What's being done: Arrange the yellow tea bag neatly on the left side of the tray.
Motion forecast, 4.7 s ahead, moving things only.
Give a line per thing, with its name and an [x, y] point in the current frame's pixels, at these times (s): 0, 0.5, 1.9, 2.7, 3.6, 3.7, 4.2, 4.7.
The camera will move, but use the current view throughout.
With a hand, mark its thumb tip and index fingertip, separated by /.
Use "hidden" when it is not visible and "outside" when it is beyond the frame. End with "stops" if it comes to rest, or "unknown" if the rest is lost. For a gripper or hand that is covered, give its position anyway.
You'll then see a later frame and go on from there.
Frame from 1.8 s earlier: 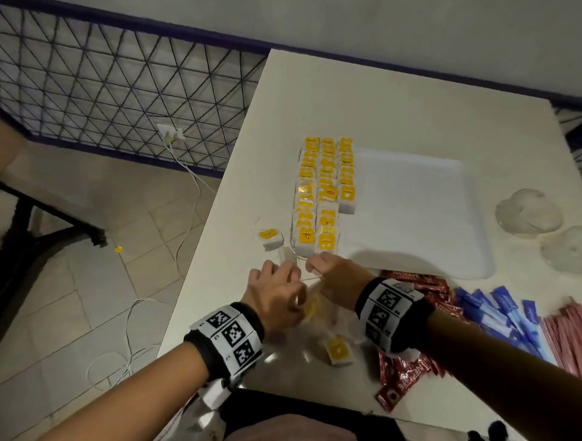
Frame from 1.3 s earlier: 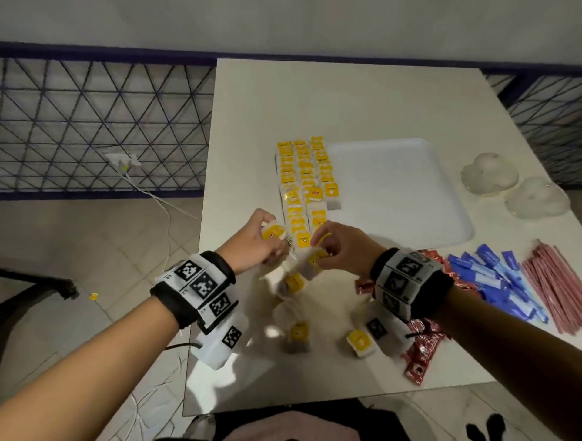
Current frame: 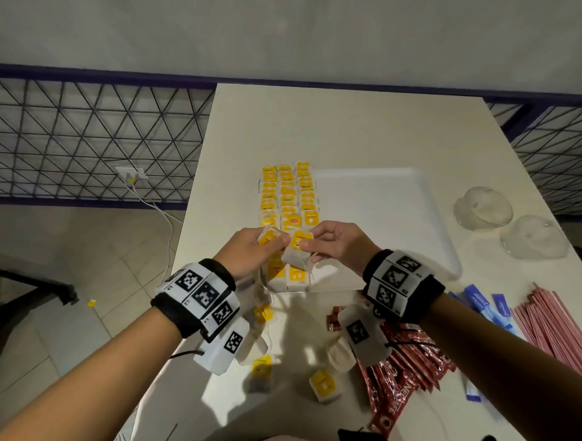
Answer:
yellow-tagged tea bag: [298, 248] [323, 250] [320, 230] [313, 222] stops
yellow-tagged tea bag: [268, 237] [290, 235] [306, 257] hidden [309, 230] [310, 230] [309, 229] [301, 236]
left hand: [289, 233]/[292, 241] [317, 235]/[316, 238] [323, 265]/[312, 265] [321, 234]/[312, 228] [310, 243]/[314, 235] [310, 243]/[315, 239] [309, 228]/[303, 231] [300, 229]/[303, 223]
right hand: [298, 242]/[307, 241] [319, 244]/[319, 239] [318, 230]/[321, 227] [317, 228]/[317, 224] [315, 233]/[308, 219] [310, 234]/[306, 224] [311, 240]/[315, 233] [334, 219]/[330, 218]

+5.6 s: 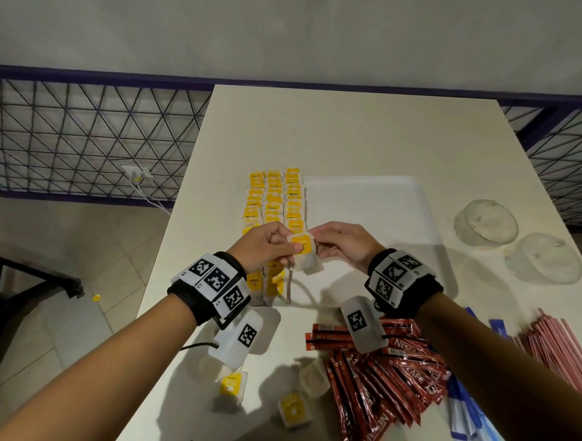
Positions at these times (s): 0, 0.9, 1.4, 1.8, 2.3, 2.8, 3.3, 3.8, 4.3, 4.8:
yellow-tagged tea bag: [314, 378] [314, 378] [314, 378] [305, 371] [292, 361] [279, 350] [258, 330] [266, 296] [272, 272] [271, 285]
yellow-tagged tea bag: [231, 389] [231, 389] [231, 389] [231, 389] [231, 391] [220, 372] [206, 351] [223, 321] [240, 291] [243, 285]
yellow-tagged tea bag: [216, 364] [216, 364] [216, 364] [212, 332] hidden hidden hidden hidden hidden hidden
left hand: [299, 247]/[292, 241] [302, 257]/[291, 247] [299, 248]/[286, 239] [243, 360]/[221, 321] [242, 428]/[238, 345] [242, 382]/[237, 349] [213, 328]/[215, 343] [271, 276]/[271, 278] [271, 250]/[266, 270] [275, 254]/[273, 258]
right hand: [312, 236]/[305, 237] [297, 240]/[301, 240] [300, 236]/[310, 236] [295, 337]/[289, 329] [304, 377]/[295, 362] [268, 344]/[273, 340] [258, 314]/[266, 312] [257, 270]/[265, 270] [273, 261]/[278, 261] [273, 282]/[273, 272]

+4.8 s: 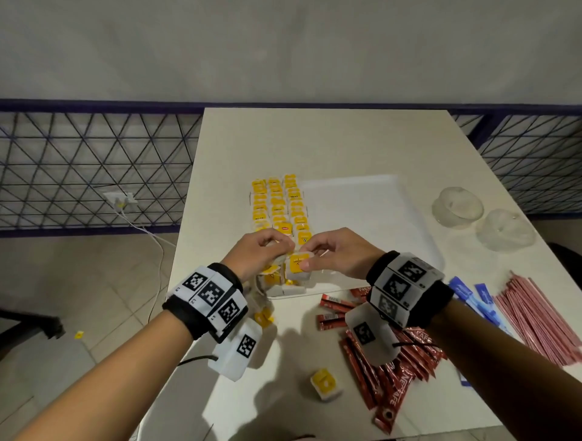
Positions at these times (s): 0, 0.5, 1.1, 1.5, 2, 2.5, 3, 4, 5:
yellow-tagged tea bag: [298, 265] [310, 264] [308, 244] [305, 235] [311, 242] hidden hidden hidden hidden
yellow-tagged tea bag: [270, 271] [281, 290] hidden hidden hidden [299, 241] [319, 247] [317, 253] [309, 250]
yellow-tagged tea bag: hidden hidden hidden hidden hidden [284, 255] [279, 265] [273, 267] hidden
left hand: [294, 242]/[293, 245] [297, 275]/[298, 278] [308, 255]/[300, 261] [313, 251]/[304, 250] [307, 213]/[303, 235] [297, 220]/[302, 225] [311, 240]/[314, 222] [301, 239]/[308, 240] [313, 257]/[302, 255]
right hand: [298, 264]/[297, 255] [307, 259]/[310, 254] [306, 245]/[312, 242] [309, 242]/[312, 239] [312, 219]/[319, 222] [299, 238]/[300, 230] [312, 239]/[308, 240] [311, 242]/[312, 243] [308, 244]/[313, 245]

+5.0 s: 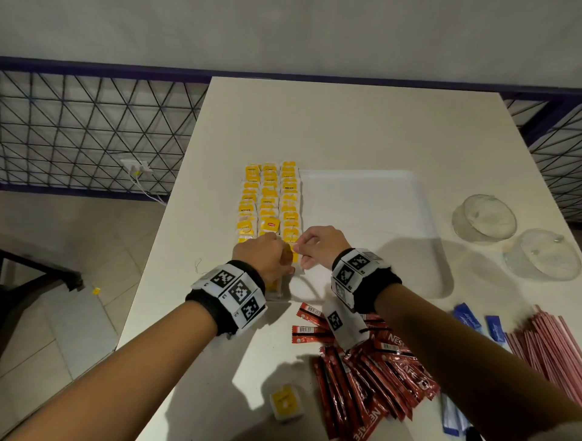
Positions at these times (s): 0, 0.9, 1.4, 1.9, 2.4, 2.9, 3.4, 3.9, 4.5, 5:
yellow-tagged tea bag: hidden [272, 242] [276, 256] [265, 271] [281, 266] [291, 260] [293, 266] [298, 267] [293, 265] [293, 265]
yellow-tagged tea bag: [209, 279] [209, 279] [209, 279] [209, 279] [209, 279] [209, 279] [209, 279] [209, 279] [217, 270] hidden
left hand: [296, 261]/[285, 257] [278, 202]/[287, 220] [272, 235]/[282, 245] [271, 263]/[284, 257] [285, 275]/[280, 271] [296, 261]/[279, 261] [291, 266]/[286, 243] [301, 270]/[288, 246] [228, 264]/[221, 256] [238, 341]/[233, 280]
right hand: [294, 246]/[298, 248] [289, 244]/[285, 231] [279, 257]/[285, 256] [280, 255]/[273, 249] [291, 261]/[288, 258] [298, 264]/[296, 253] [293, 261]/[297, 261] [296, 253]/[296, 251] [290, 332]/[286, 331] [277, 414]/[276, 372]

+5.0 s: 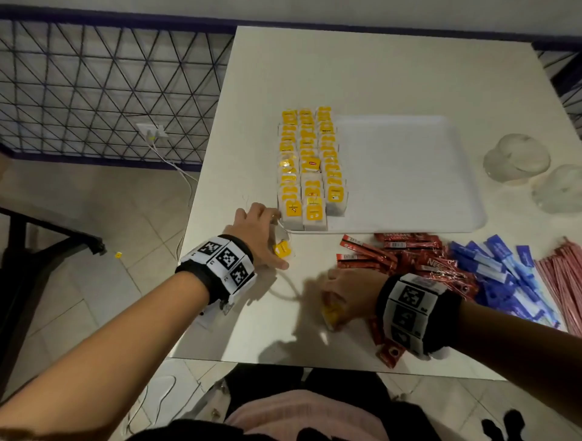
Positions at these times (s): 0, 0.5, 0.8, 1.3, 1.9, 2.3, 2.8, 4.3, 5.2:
yellow-tagged tea bag: [332, 315] [323, 281] [318, 259] [337, 216] [336, 200] [336, 212] [336, 212] hidden hidden
yellow-tagged tea bag: [281, 242] [281, 242] [284, 258] [283, 251] [274, 257] [277, 254] [300, 251] [326, 204] [345, 231]
yellow-tagged tea bag: hidden hidden hidden hidden hidden hidden [264, 264] [302, 212] [319, 205]
left hand: [287, 266]/[276, 216] [276, 257]/[274, 239] [293, 270]/[275, 245] [281, 259]/[287, 231] [268, 261]/[269, 244] [266, 267]/[273, 242] [270, 279]/[273, 257] [321, 194]/[326, 213] [337, 216]/[331, 222]
right hand: [328, 325]/[321, 295] [315, 295]/[318, 272] [316, 261]/[319, 245] [334, 212]/[333, 207] [326, 196]/[326, 179] [275, 267]/[274, 248] [284, 254]/[290, 250] [327, 207]/[328, 196] [342, 228]/[349, 224]

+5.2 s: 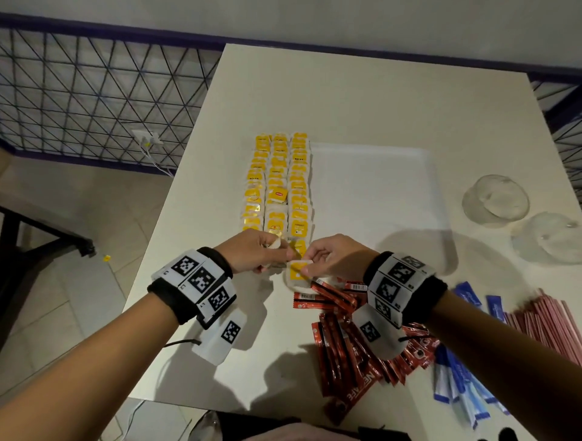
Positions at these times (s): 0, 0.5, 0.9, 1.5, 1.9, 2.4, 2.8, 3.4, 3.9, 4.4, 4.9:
yellow-tagged tea bag: [299, 273] [306, 260] [304, 255] [307, 244] [306, 244] [305, 243] [305, 242] [305, 242] hidden hidden hidden
yellow-tagged tea bag: [274, 244] [293, 236] [293, 224] [299, 252] [303, 253] [300, 239] [296, 236] [297, 230] [303, 220] [301, 238] [299, 245]
left hand: [294, 256]/[285, 263] [296, 248]/[288, 226] [302, 236]/[294, 211] [307, 261]/[301, 245] [307, 263]/[298, 243] [300, 253]/[292, 229] [298, 249]/[283, 224] [301, 242]/[287, 214] [314, 235]/[302, 214] [300, 227]/[298, 215] [294, 232]/[298, 234]
right hand: [297, 269]/[303, 266] [308, 260]/[308, 258] [304, 252]/[305, 248] [314, 247]/[305, 242] [308, 246]/[303, 237] [301, 224]/[308, 213] [300, 215]/[304, 217] [313, 215]/[310, 218] [302, 216]/[307, 219] [302, 227]/[307, 232] [302, 244]/[306, 241]

